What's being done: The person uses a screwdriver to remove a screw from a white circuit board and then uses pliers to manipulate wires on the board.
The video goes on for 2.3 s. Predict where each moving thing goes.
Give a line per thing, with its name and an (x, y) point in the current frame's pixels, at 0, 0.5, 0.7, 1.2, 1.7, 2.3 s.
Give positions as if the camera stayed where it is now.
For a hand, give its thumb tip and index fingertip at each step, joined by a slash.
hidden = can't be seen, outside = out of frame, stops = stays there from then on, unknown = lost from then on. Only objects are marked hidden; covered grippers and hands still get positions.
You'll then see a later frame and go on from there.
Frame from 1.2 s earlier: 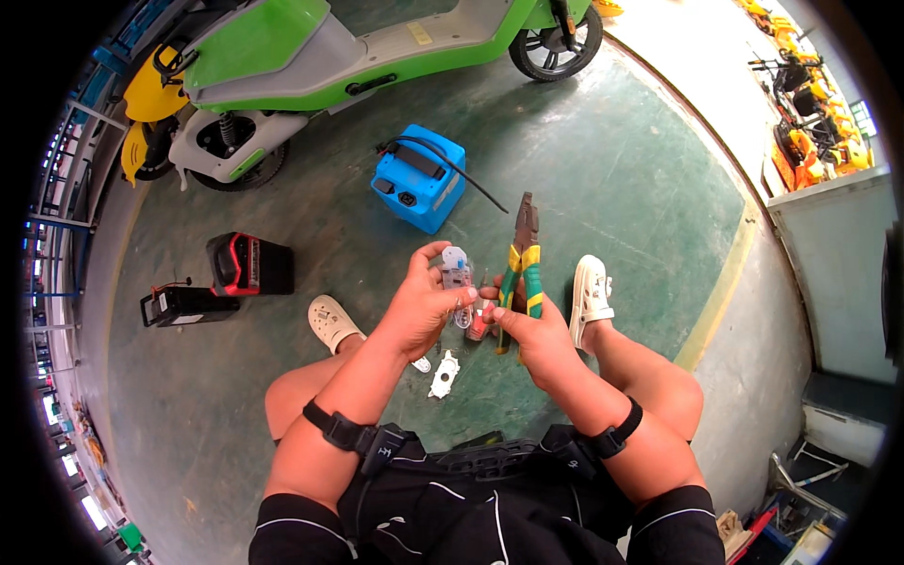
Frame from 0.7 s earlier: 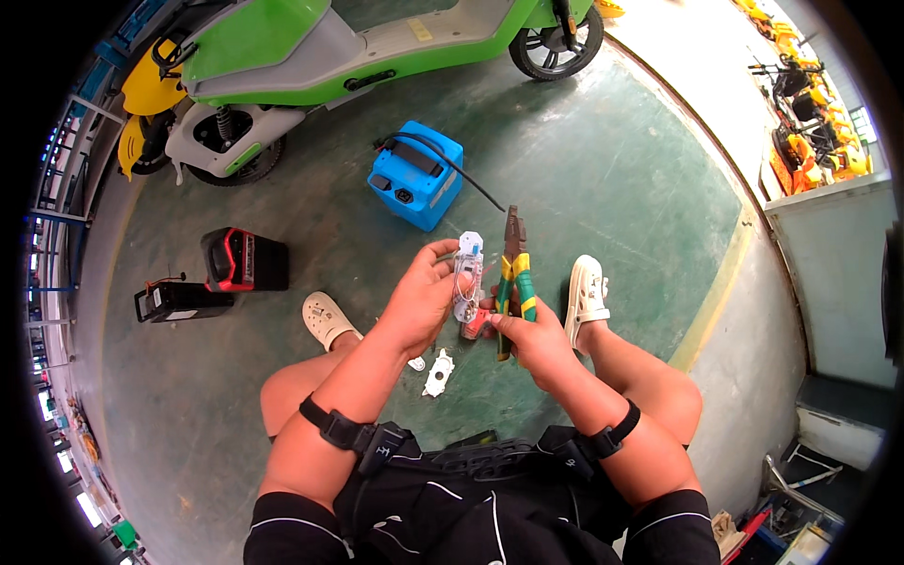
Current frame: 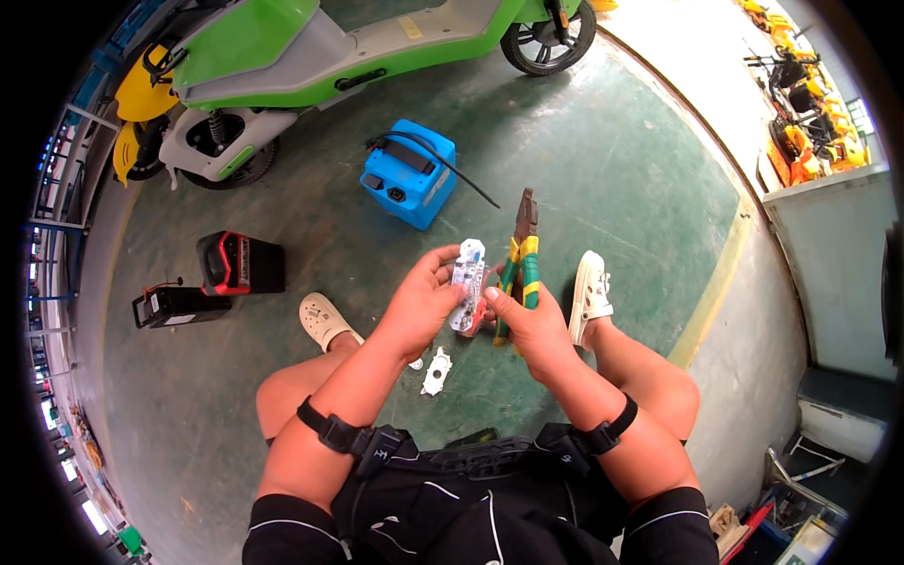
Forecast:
white circuit board with wires: (468, 285) (479, 310) (477, 303) (470, 292) (445, 270) (439, 271)
green and yellow pliers: (523, 257) (525, 257) (523, 251) (532, 243) (483, 283) (478, 294)
left hand: (470, 287)/(465, 251) (482, 296)/(475, 264) (505, 346)/(491, 286) (467, 284)/(465, 255) (445, 266)/(437, 242) (441, 264)/(431, 245)
right hand: (490, 290)/(497, 286) (486, 291)/(498, 284) (482, 291)/(500, 285) (500, 286)/(511, 267) (472, 331)/(473, 301) (473, 345)/(476, 305)

